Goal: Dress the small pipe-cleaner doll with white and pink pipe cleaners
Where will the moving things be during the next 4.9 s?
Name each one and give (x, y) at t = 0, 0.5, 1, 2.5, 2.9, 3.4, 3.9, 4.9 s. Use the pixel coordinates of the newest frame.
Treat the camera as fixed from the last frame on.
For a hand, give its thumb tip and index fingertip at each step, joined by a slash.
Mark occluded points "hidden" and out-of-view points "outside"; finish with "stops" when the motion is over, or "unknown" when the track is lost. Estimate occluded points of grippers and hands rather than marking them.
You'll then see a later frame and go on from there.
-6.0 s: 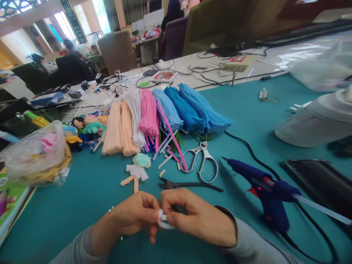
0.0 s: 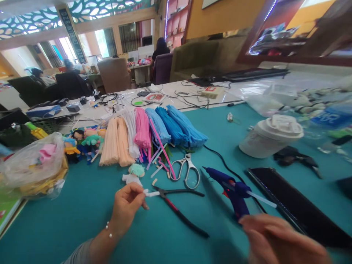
blue hot glue gun: (232, 188) (221, 203) (206, 225) (201, 221) (202, 221) (202, 221) (200, 222) (244, 194)

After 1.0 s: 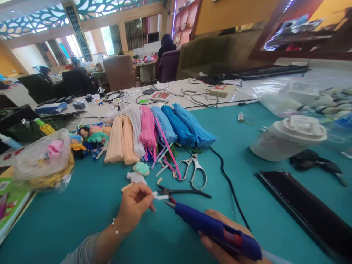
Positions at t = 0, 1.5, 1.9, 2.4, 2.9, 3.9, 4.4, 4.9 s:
blue hot glue gun: (216, 229) (210, 224) (211, 224) (211, 224) (209, 225) (257, 198) (242, 183) (239, 182)
right hand: (199, 228)/(207, 238) (194, 227)/(200, 232) (195, 227)/(198, 228) (195, 227)/(202, 233) (195, 222)/(203, 234) (238, 193)/(232, 199) (224, 178)/(233, 190) unknown

